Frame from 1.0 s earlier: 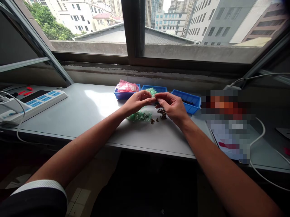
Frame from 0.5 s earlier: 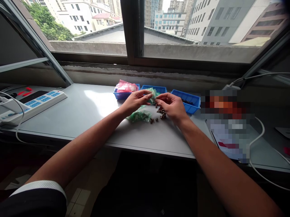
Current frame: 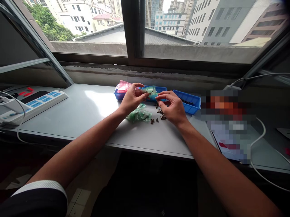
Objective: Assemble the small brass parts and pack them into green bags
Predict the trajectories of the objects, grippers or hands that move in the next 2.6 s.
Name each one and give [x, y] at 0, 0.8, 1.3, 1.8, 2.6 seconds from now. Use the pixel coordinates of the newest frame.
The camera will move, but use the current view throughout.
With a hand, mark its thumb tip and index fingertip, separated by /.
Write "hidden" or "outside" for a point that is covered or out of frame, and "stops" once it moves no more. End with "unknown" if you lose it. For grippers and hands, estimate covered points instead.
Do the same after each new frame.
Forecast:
small green plastic bag: [149, 93] [153, 92] stops
small brass part: hidden hidden hidden [157, 108] [156, 102]
left hand: [150, 94]/[144, 88] [147, 94]/[152, 95] [147, 99]/[155, 93] [150, 100]/[159, 97] [157, 103]/[156, 101]
right hand: [158, 101]/[155, 100] [157, 109]/[152, 109] [157, 109]/[153, 111] [159, 107]/[154, 108] [157, 100]/[159, 98]

